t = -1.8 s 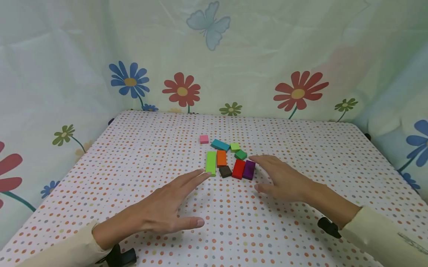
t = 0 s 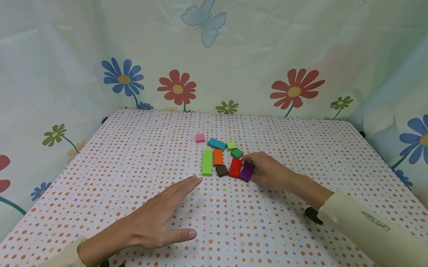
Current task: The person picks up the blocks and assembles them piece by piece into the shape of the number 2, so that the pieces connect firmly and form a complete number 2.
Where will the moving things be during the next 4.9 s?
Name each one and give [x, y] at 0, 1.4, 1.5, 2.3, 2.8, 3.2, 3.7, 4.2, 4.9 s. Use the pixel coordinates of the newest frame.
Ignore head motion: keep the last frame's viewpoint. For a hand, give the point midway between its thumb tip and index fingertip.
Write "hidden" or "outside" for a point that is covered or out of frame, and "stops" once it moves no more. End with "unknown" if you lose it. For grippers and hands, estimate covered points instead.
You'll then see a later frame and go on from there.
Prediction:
purple rectangular block: [247, 172] [242, 201] [242, 204] [239, 214] stops
right hand: [256, 170] [255, 204] [254, 206] [252, 215] [252, 216] [248, 216] [238, 209] [230, 197] [215, 174]

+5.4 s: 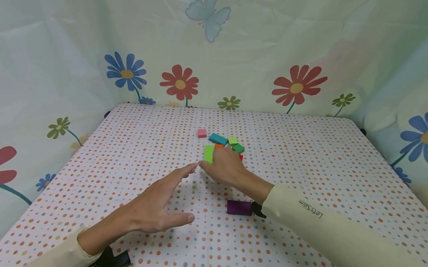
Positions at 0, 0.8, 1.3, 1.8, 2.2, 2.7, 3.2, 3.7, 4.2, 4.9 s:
long lime green block: [209, 156] [206, 153] [206, 154] [205, 154] [205, 149] [205, 148] [209, 148] [215, 155] [218, 166] [216, 184]
right hand: [217, 168] [213, 163] [216, 165] [216, 162] [219, 157] [220, 155] [224, 152] [230, 157] [233, 169] [231, 188]

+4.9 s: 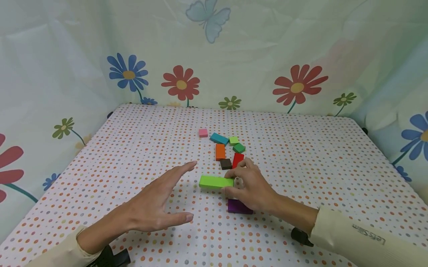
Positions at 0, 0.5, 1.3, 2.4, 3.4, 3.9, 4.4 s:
long lime green block: [217, 182] [213, 197] [210, 203] stops
right hand: [232, 187] [229, 199] [228, 208] [238, 201] [247, 166] [251, 155] [248, 158]

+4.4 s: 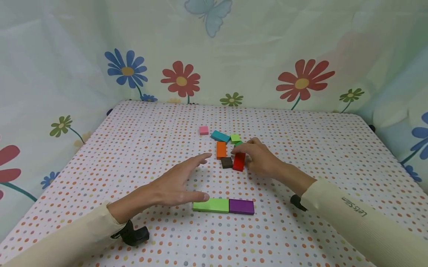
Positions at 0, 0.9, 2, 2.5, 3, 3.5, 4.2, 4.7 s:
red rectangular block: [239, 162] [242, 165] [229, 174] [220, 183] [212, 187] stops
left hand: [220, 173] [219, 173] [217, 176] [216, 178] [218, 181] [217, 184] [217, 184] [218, 179]
right hand: [249, 157] [254, 165] [243, 175] [232, 184] [225, 187] [220, 188] [222, 188] [229, 186]

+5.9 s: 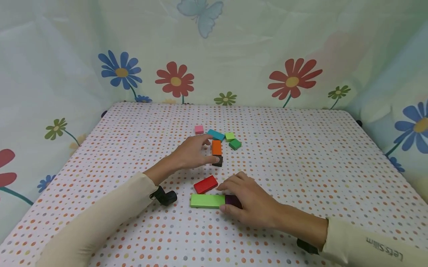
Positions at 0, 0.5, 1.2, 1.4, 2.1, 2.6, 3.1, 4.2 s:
orange rectangular block: [217, 148] [217, 148] [217, 148] [217, 148] [222, 147] [232, 158] [233, 166] [227, 171]
left hand: [225, 148] [225, 147] [225, 149] [225, 149] [229, 148] [239, 158] [240, 165] [235, 169]
right hand: [228, 199] [235, 206] [239, 210] stops

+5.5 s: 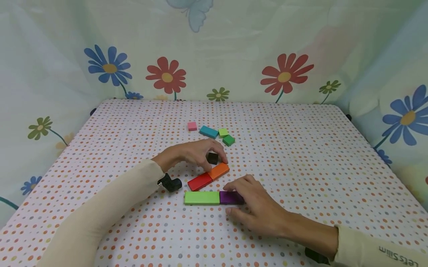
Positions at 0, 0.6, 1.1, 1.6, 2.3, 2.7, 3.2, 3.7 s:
left hand: [228, 167] [230, 164] [229, 159] [221, 174] [213, 183] [212, 183] [208, 190] [206, 192]
right hand: [234, 199] [234, 197] [235, 189] [238, 169] [240, 149] [238, 138] stops

